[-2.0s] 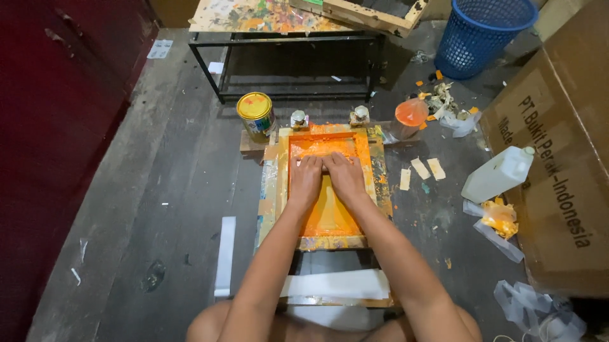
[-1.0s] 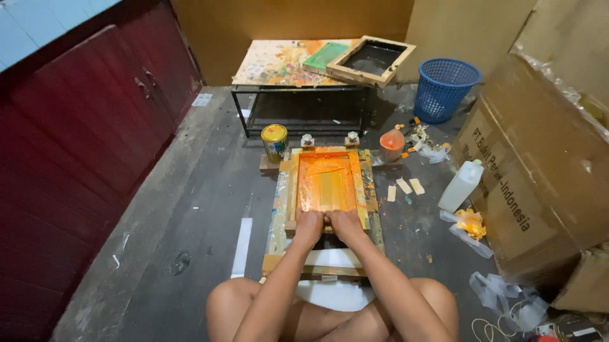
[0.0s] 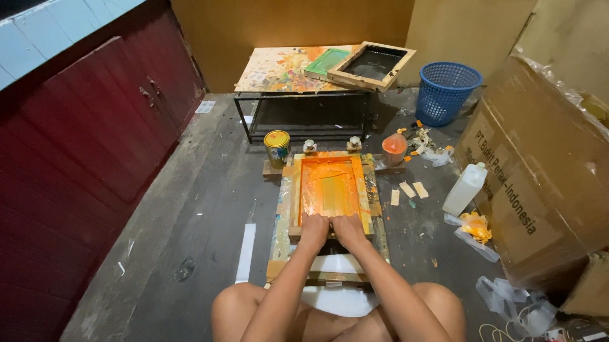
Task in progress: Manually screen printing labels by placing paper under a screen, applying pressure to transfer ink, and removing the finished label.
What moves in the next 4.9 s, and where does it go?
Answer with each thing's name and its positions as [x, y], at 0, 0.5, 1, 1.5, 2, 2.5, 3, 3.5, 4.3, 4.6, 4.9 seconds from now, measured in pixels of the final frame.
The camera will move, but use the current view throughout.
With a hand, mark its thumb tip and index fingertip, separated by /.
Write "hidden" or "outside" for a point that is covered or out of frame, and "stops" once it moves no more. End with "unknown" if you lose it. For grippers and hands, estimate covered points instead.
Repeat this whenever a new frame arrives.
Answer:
wooden squeegee: [331, 221] [330, 223] [331, 222] [328, 223] [328, 220] [326, 214] [326, 174] [322, 177] [324, 211] [325, 217] [324, 217]
left hand: [321, 222]/[323, 225] [321, 223]/[323, 227] [321, 224]/[325, 226] [321, 224]/[324, 225] [322, 225]/[323, 225] [316, 217]/[320, 220] [321, 177]/[324, 177] [318, 180]/[319, 179] [317, 215]/[317, 218] [316, 223]/[316, 222] [315, 224]/[316, 221]
right hand: [339, 227]/[331, 225] [339, 225]/[331, 225] [340, 225]/[332, 226] [336, 228]/[331, 224] [338, 226]/[330, 224] [337, 223]/[331, 221] [336, 182]/[323, 174] [328, 178]/[322, 178] [335, 219]/[325, 213] [336, 228]/[326, 219] [335, 227]/[326, 218]

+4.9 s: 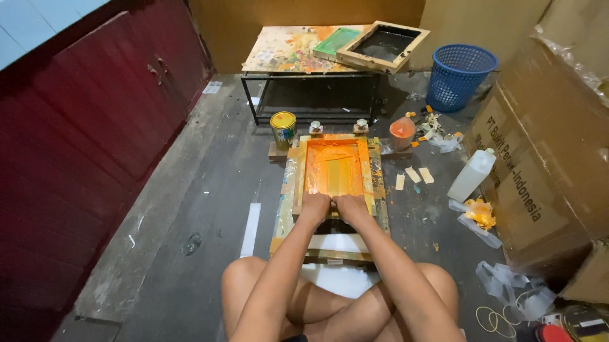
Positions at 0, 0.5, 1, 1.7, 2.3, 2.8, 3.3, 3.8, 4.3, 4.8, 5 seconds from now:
wooden squeegee: [332, 200] [333, 199] [334, 201] [333, 199] [333, 191] [333, 182] [332, 146] [331, 153] [331, 187] [334, 202] [334, 202]
left hand: [323, 207]/[324, 204] [323, 204]/[325, 205] [323, 203]/[325, 206] [330, 203]/[328, 206] [327, 195]/[329, 197] [326, 189]/[330, 187] [326, 149]/[329, 146] [326, 154]/[328, 153] [325, 192]/[327, 190] [323, 208]/[327, 206] [324, 208]/[328, 205]
right hand: [343, 211]/[334, 202] [343, 203]/[333, 199] [341, 203]/[333, 202] [333, 200]/[337, 204] [333, 190]/[334, 195] [344, 187]/[333, 184] [337, 150]/[328, 143] [337, 154]/[329, 153] [337, 190]/[328, 185] [342, 207]/[331, 204] [343, 208]/[333, 208]

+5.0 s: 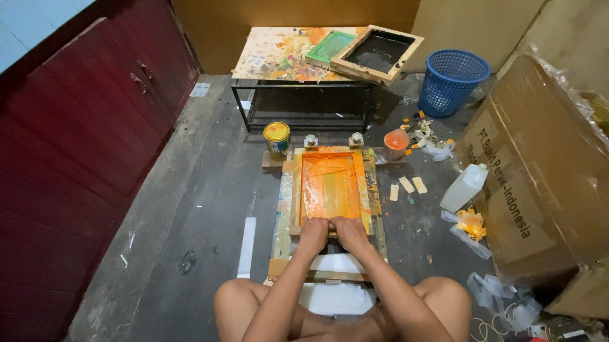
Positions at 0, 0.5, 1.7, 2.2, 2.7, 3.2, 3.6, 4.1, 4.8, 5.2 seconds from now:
wooden squeegee: [331, 224] [330, 224] [330, 224] [331, 223] [330, 214] [331, 173] [327, 166] [328, 192] [334, 227] [334, 227]
left hand: [322, 229]/[326, 226] [324, 227]/[326, 225] [322, 226]/[326, 227] [324, 224]/[327, 226] [320, 220]/[325, 220] [325, 174]/[328, 171] [320, 166]/[323, 167] [322, 191]/[324, 193] [326, 230]/[328, 231] [324, 230]/[328, 230]
right hand: [341, 231]/[331, 231] [341, 229]/[332, 229] [341, 228]/[331, 228] [339, 226]/[332, 226] [339, 220]/[334, 220] [335, 179]/[327, 172] [335, 168]/[324, 167] [337, 193]/[327, 192] [346, 235]/[337, 236] [346, 235]/[335, 232]

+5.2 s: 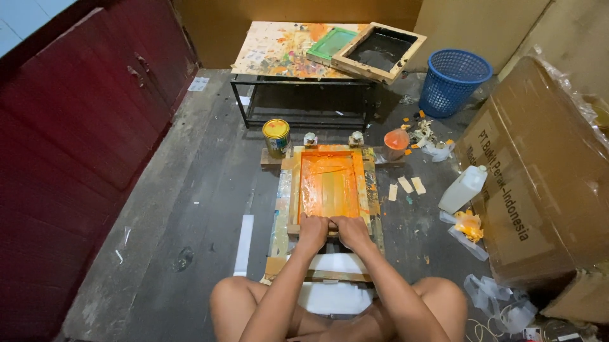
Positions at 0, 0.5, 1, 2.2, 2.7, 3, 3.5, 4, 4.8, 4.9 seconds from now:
wooden squeegee: [331, 223] [331, 223] [329, 218] [328, 219] [329, 217] [330, 193] [325, 163] [326, 174] [328, 222] [328, 224]
left hand: [321, 226]/[325, 225] [323, 227]/[325, 225] [321, 225]/[325, 221] [324, 219]/[323, 224] [323, 221]/[323, 222] [325, 196]/[327, 196] [320, 165]/[323, 164] [321, 175]/[322, 177] [324, 220]/[324, 227] [323, 222]/[323, 227]
right hand: [343, 231]/[332, 228] [343, 229]/[331, 223] [338, 219]/[328, 222] [338, 222]/[328, 221] [339, 226]/[332, 219] [341, 204]/[329, 194] [331, 165]/[322, 161] [331, 175]/[325, 174] [338, 229]/[327, 224] [340, 232]/[329, 228]

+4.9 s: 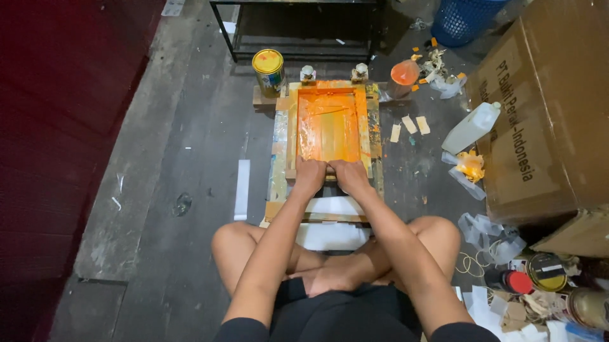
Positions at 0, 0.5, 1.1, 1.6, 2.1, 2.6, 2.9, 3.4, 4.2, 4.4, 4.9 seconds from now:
wooden squeegee: [328, 167] [329, 168] [328, 168] [329, 168] [328, 169] [330, 156] [327, 125] [323, 101] [329, 144] [330, 155] [331, 162]
left hand: [324, 165]/[324, 171] [323, 168]/[324, 172] [325, 169]/[324, 173] [322, 171]/[324, 174] [321, 173]/[323, 173] [325, 163]/[324, 160] [321, 129]/[328, 124] [319, 100]/[323, 96] [324, 150]/[326, 149] [323, 159]/[327, 159] [321, 165]/[323, 166]
right hand: [341, 176]/[330, 172] [341, 171]/[330, 172] [340, 171]/[330, 172] [335, 172]/[335, 177] [334, 173]/[334, 177] [337, 160]/[337, 158] [338, 134]/[326, 122] [329, 104]/[321, 96] [336, 147]/[330, 147] [339, 160]/[331, 158] [342, 165]/[330, 164]

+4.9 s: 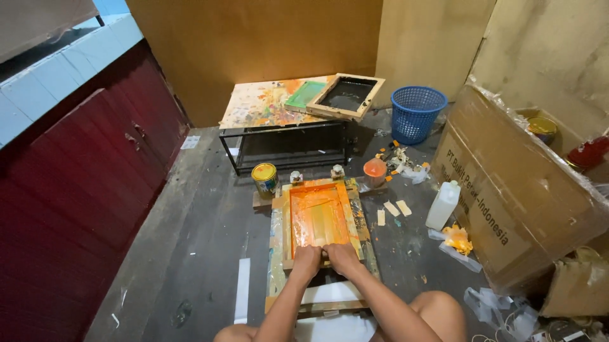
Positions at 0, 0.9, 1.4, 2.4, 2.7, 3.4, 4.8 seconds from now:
wooden squeegee: [324, 251] [324, 252] [324, 253] [325, 252] [323, 242] [313, 199] [322, 257]
left hand: [315, 255]/[318, 256] [315, 255]/[319, 254] [316, 255]/[320, 255] [317, 263]/[318, 260] [319, 248]/[318, 247] [307, 198]/[310, 200] [316, 258]/[319, 261]
right hand: [334, 253]/[324, 253] [333, 252]/[325, 253] [334, 256]/[327, 257] [334, 258]/[327, 256] [329, 247]/[327, 250] [319, 202]/[310, 197] [333, 262]/[322, 259]

